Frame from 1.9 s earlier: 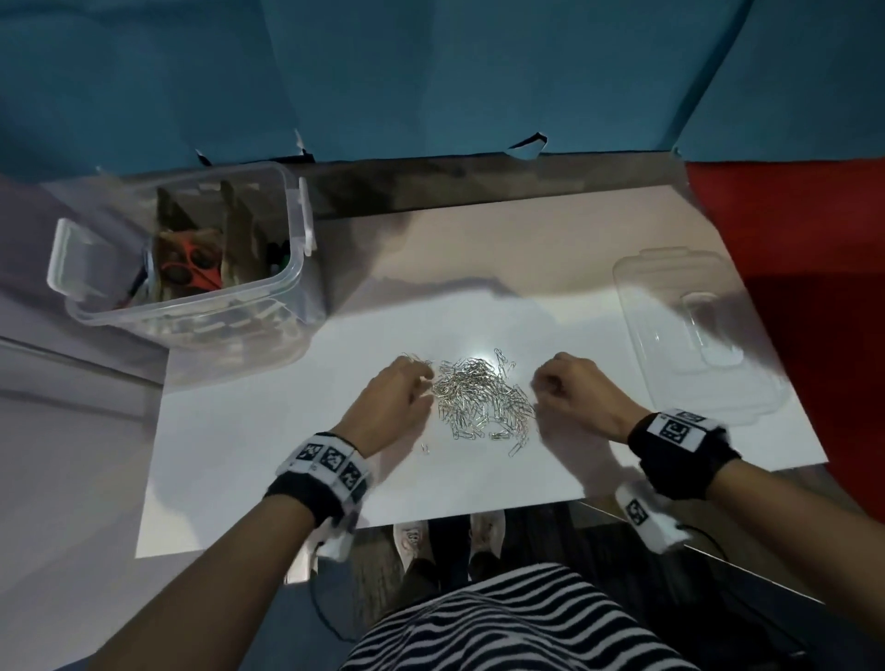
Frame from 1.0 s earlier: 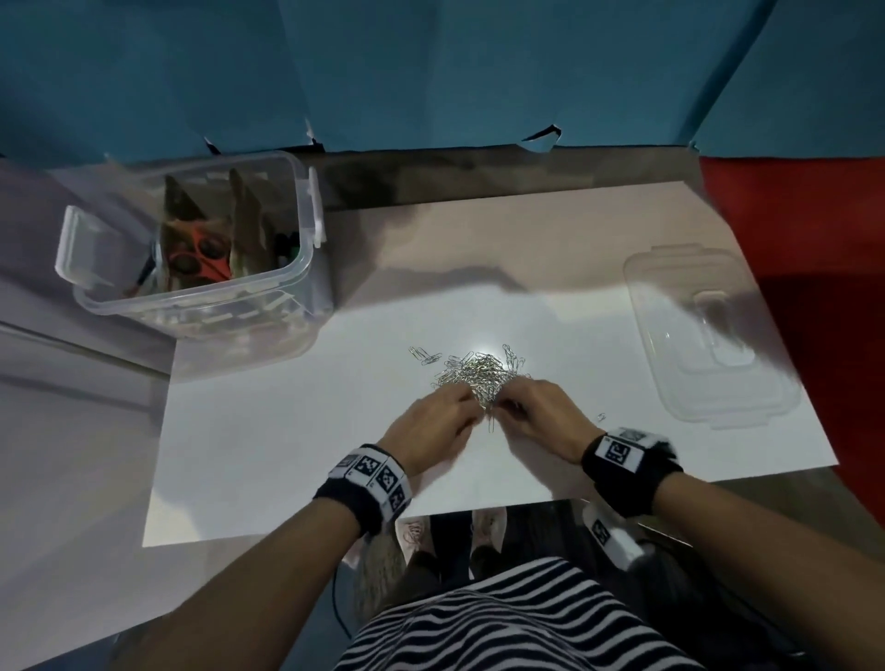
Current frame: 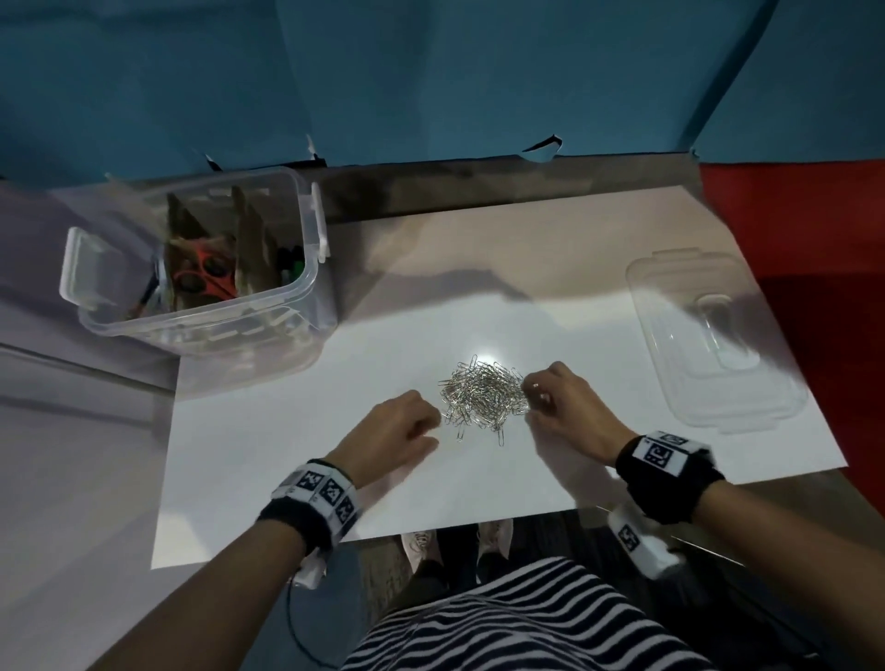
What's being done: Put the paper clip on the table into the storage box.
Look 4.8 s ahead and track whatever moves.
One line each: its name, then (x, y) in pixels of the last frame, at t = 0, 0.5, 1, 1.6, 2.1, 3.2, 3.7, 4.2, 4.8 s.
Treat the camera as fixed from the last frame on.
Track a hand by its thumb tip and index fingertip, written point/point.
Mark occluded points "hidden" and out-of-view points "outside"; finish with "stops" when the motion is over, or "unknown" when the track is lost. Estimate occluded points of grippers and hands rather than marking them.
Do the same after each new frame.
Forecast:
silver paper clips: (483, 394) (481, 393) (468, 364) (420, 292) (178, 172) (468, 366) (469, 371) (460, 347) (287, 172)
left hand: (433, 441)/(430, 432) (467, 445)/(459, 375) (447, 374)/(452, 374) (403, 304)/(405, 305) (185, 192)/(179, 207) (462, 372)/(469, 359) (464, 392)/(466, 370) (437, 346)/(444, 346) (242, 187)/(234, 171)
right hand: (532, 415)/(529, 401) (503, 449)/(517, 399) (488, 377)/(489, 380) (450, 297)/(443, 293) (197, 170)/(197, 171) (484, 372)/(475, 365) (474, 388)/(471, 368) (487, 346)/(481, 342) (310, 202)/(307, 191)

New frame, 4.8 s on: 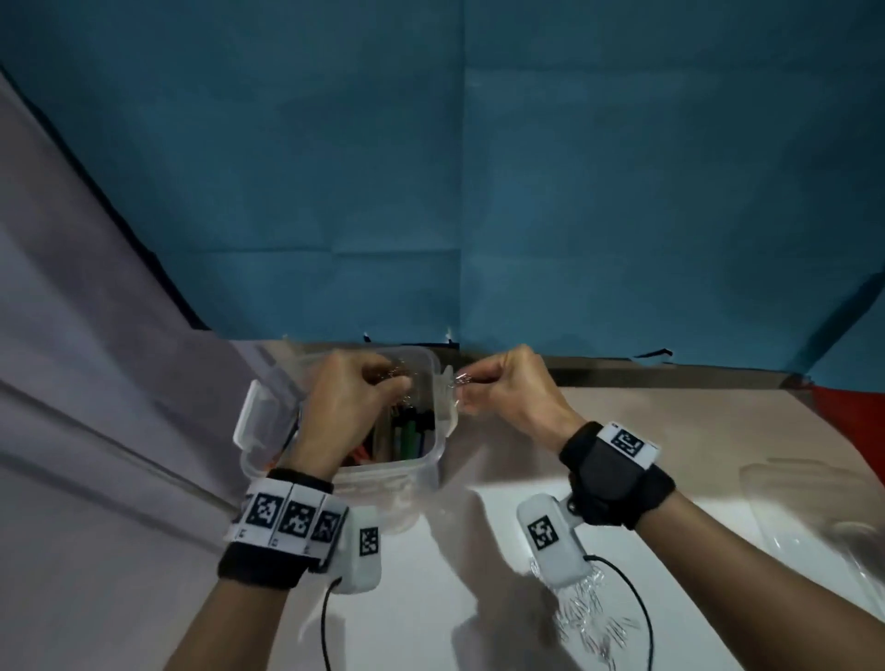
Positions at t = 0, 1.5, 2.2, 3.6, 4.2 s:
silver paper clips: (456, 379) (562, 603) (579, 619) (580, 590) (566, 577)
left hand: (413, 382)/(407, 368) (556, 517)/(564, 494) (522, 595)/(531, 578) (555, 608)/(554, 588) (554, 576)/(556, 586)
right hand: (461, 396)/(459, 387) (569, 490)/(563, 491) (643, 618)/(641, 614) (614, 628)/(617, 605) (582, 585)/(575, 593)

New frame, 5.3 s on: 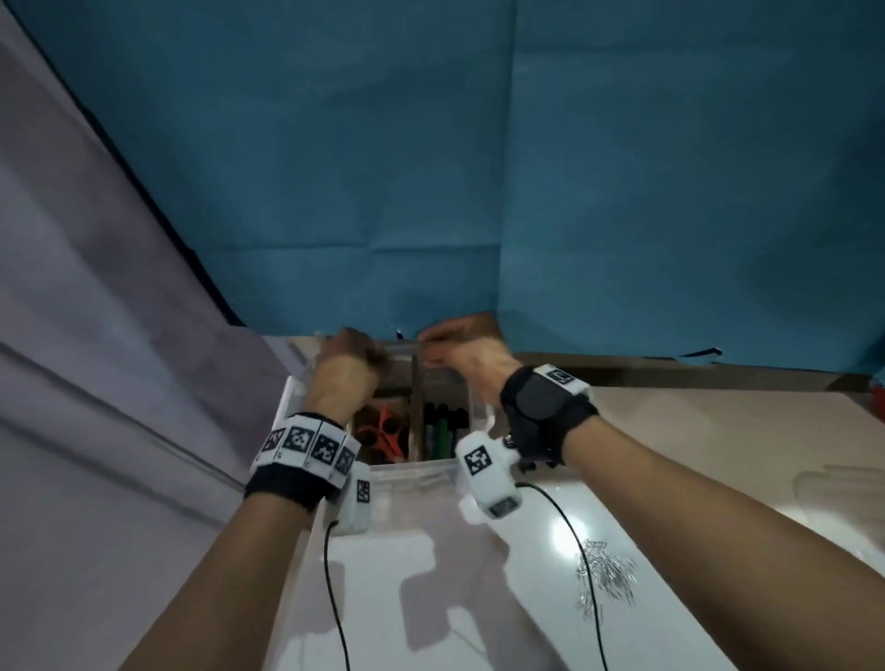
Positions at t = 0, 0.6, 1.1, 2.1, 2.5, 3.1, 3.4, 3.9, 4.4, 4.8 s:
silver paper clips: (404, 351) (611, 589) (611, 589) (629, 608) (616, 586) (614, 524) (541, 411) (393, 349) (615, 560) (615, 560)
left hand: (387, 369)/(379, 371) (487, 389)/(490, 393) (582, 546)/(580, 517) (597, 609)/(588, 554) (593, 591)/(601, 592) (582, 516)/(581, 521) (520, 403)/(523, 403) (389, 372)/(376, 355) (519, 400)/(526, 396) (555, 538)/(549, 515)
right hand: (426, 359)/(425, 345) (531, 389)/(513, 385) (611, 553)/(605, 539) (637, 634)/(656, 620) (618, 589)/(611, 593) (640, 522)/(643, 535) (545, 413)/(547, 410) (401, 359)/(402, 354) (537, 386)/(548, 407) (616, 564)/(612, 571)

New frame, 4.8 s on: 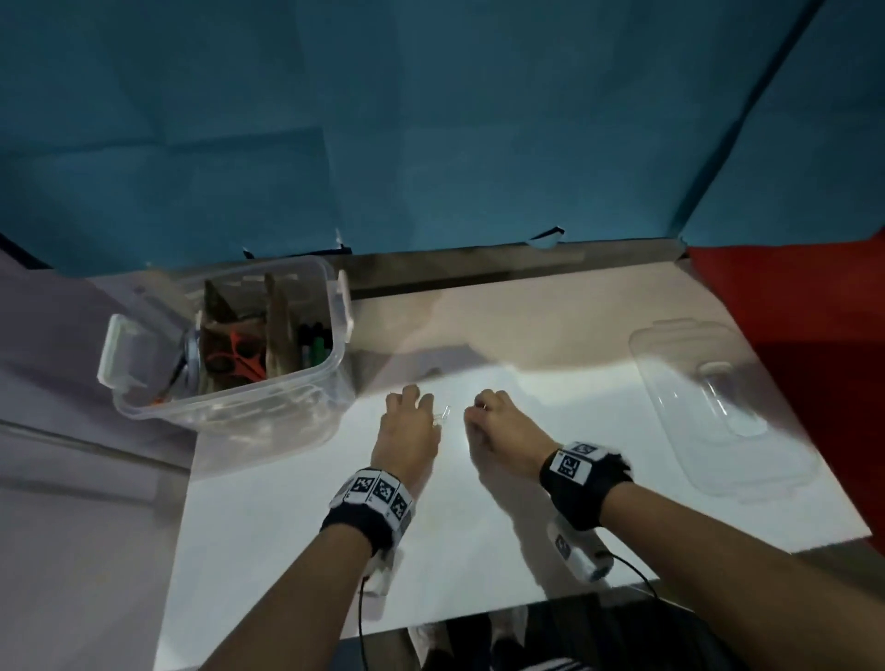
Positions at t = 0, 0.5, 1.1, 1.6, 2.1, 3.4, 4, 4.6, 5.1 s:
silver paper clips: (454, 416) (454, 416) (523, 473) (517, 476) (504, 466) (481, 398) (195, 248) hidden hidden
left hand: (432, 423)/(428, 405) (449, 430)/(450, 409) (492, 471)/(498, 454) (485, 485)/(491, 477) (480, 468)/(481, 482) (444, 408)/(450, 415) (217, 271)/(214, 277) (266, 290)/(282, 280) (467, 476)/(465, 453)
right hand: (482, 430)/(481, 438) (595, 455)/(589, 451) (606, 478)/(604, 475) (524, 466)/(517, 476) (503, 470)/(507, 473) (510, 388)/(514, 395) (242, 262)/(238, 266) (316, 270)/(331, 290) (514, 446)/(513, 446)

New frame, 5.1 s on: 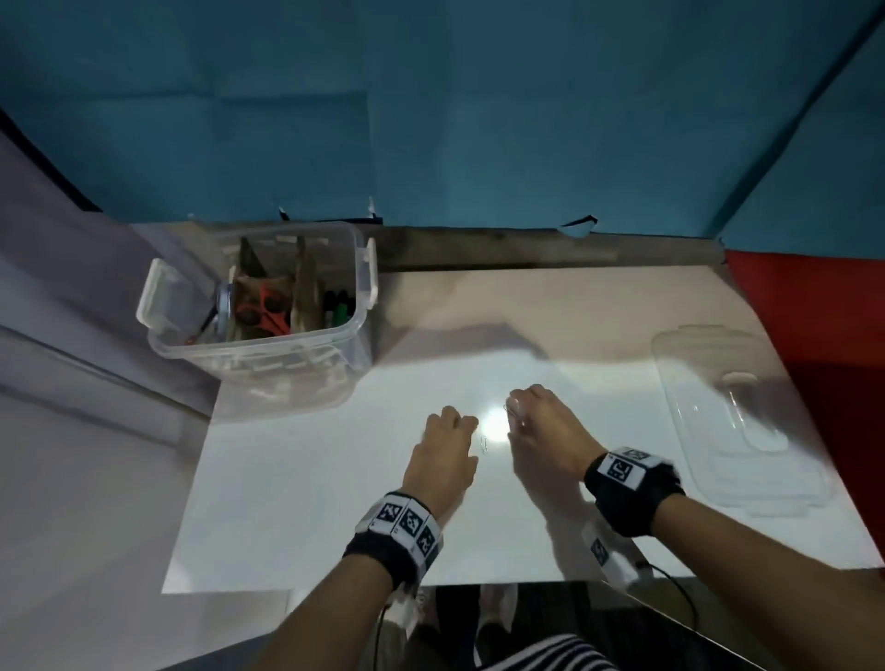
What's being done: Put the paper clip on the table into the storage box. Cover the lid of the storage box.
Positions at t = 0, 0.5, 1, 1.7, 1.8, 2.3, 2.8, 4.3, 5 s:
silver paper clips: hidden (506, 450) (481, 563) (387, 354) (358, 304) hidden hidden hidden hidden
clear plastic lid with handle: (741, 418) (741, 418) (741, 418) (741, 418) (741, 418) (741, 418) (741, 418) (294, 224) (256, 281)
left hand: (471, 452)/(472, 431) (479, 492)/(482, 470) (459, 587)/(457, 571) (360, 359)/(364, 366) (329, 302)/(333, 304) (255, 245)/(254, 231) (537, 310)/(541, 303) (166, 202)/(175, 212) (166, 295)/(170, 306)
right hand: (520, 430)/(520, 429) (513, 475)/(512, 459) (517, 603)/(503, 600) (415, 367)/(404, 368) (385, 316)/(376, 314) (292, 227)/(283, 224) (576, 303)/(568, 309) (443, 215)/(446, 197) (352, 257)/(362, 248)

